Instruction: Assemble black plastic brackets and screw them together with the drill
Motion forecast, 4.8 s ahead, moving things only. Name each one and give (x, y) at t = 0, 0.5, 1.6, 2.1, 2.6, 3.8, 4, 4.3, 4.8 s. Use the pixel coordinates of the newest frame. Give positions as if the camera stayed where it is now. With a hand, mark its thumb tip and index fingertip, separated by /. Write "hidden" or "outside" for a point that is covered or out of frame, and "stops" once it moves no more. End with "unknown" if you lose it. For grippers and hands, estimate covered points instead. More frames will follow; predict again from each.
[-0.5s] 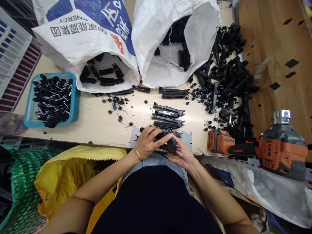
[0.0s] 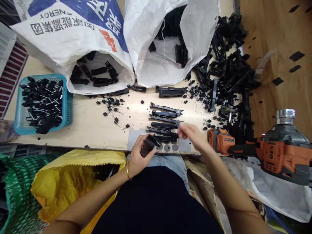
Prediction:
bunch of assembled black brackets: (156, 135) (160, 135) (153, 121) (150, 123) (151, 126) (154, 126) (166, 148) (154, 129) (149, 144)
left hand: (154, 148)/(155, 139) (165, 138)/(164, 137) (154, 111)/(149, 108) (168, 133)/(161, 116) (161, 130)/(156, 123) (163, 135)/(158, 127) (172, 161)/(168, 143) (162, 139)/(161, 130) (152, 149)/(155, 147)
right hand: (179, 121)/(181, 132) (183, 90)/(187, 90) (184, 90)/(184, 87) (160, 133)/(162, 138) (160, 145)/(161, 145) (158, 148)/(162, 154) (159, 144)/(159, 152) (163, 148)/(161, 160) (165, 123)/(168, 128)

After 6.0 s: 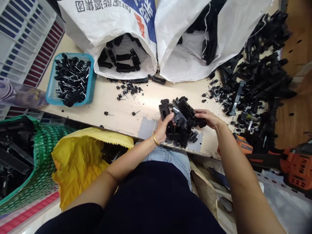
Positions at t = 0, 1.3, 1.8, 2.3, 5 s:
bunch of assembled black brackets: (179, 121) (184, 123) (184, 108) (94, 165) hidden
right hand: (194, 115)/(190, 112) (200, 125)/(202, 112) (188, 119)/(193, 112) (116, 171)/(115, 146) (198, 55)/(197, 44)

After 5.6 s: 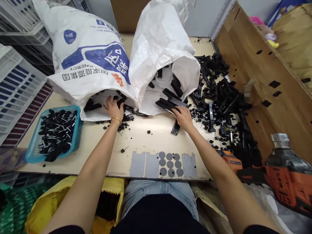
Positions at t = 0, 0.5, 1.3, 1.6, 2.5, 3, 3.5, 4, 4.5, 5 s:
black plastic channel housing: hidden (169, 128) (174, 150) (175, 152) (180, 157) (174, 154) (172, 153) (171, 152) (171, 152) (173, 160)
short black plastic link: (120, 102) (150, 136) (150, 152) (158, 145) (150, 149) (160, 151) (164, 148) (164, 148) (165, 151) (165, 154)
left hand: (122, 104)/(119, 102) (152, 140)/(150, 138) (151, 154)/(148, 148) (160, 147)/(157, 141) (154, 150)/(156, 145) (162, 151)/(162, 147) (164, 148)/(164, 145) (167, 150)/(168, 145) (167, 152)/(168, 143) (166, 154)/(168, 146)
right hand: (175, 115)/(170, 109) (173, 136)/(171, 129) (175, 154)/(176, 149) (175, 155)/(176, 152) (181, 152)/(188, 156) (176, 152)/(173, 149) (169, 154)/(169, 144) (169, 154)/(168, 144) (169, 155)/(168, 143) (170, 152)/(169, 141)

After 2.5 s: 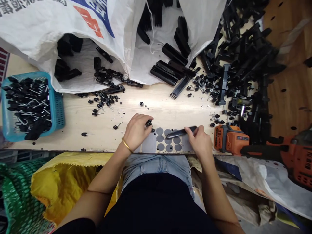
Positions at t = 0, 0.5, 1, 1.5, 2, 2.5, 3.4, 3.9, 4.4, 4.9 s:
black plastic channel housing: (182, 133) (176, 129) (173, 128) (172, 127) (172, 127) (174, 135) (154, 127) (163, 132) (168, 136) (170, 143)
short black plastic link: (149, 124) (161, 126) (164, 123) (165, 123) (165, 126) (166, 129) hidden hidden hidden hidden
long black forked arm: hidden hidden hidden hidden hidden hidden (191, 129) (181, 121) (184, 124) (179, 126)
left hand: (152, 124)/(156, 119) (162, 126)/(162, 121) (165, 123)/(165, 119) (168, 124)/(170, 119) (168, 127)/(170, 118) (167, 129)/(169, 121) (154, 127)/(155, 123) (165, 129)/(163, 128) (168, 138)/(169, 136) (164, 147)/(166, 141)
right hand: (185, 127)/(192, 132) (178, 127)/(175, 123) (170, 129)/(170, 118) (170, 129)/(169, 119) (170, 130)/(170, 117) (172, 127)/(171, 114) (200, 124)/(197, 125) (177, 124)/(185, 124) (182, 114)/(180, 125) (176, 120)/(175, 132)

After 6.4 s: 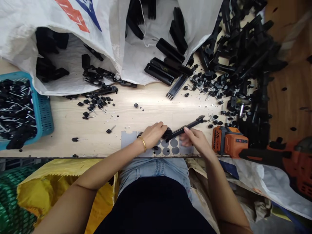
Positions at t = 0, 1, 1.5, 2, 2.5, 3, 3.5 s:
black plastic channel housing: (158, 135) (160, 130) (160, 130) (162, 130) (166, 131) stops
short black plastic link: hidden (151, 137) (151, 137) (154, 140) (156, 140) stops
handful of black-headed screws: (95, 103) (110, 100) (112, 110) (119, 109) stops
left hand: (160, 133)/(165, 131) (119, 102)/(116, 92) (125, 126)/(110, 111) (159, 131)/(162, 119) (164, 132)/(167, 126) stops
right hand: (184, 127)/(185, 135) (206, 91)/(205, 87) (187, 125)/(185, 121) (180, 130)/(179, 120) (171, 138)/(171, 127) stops

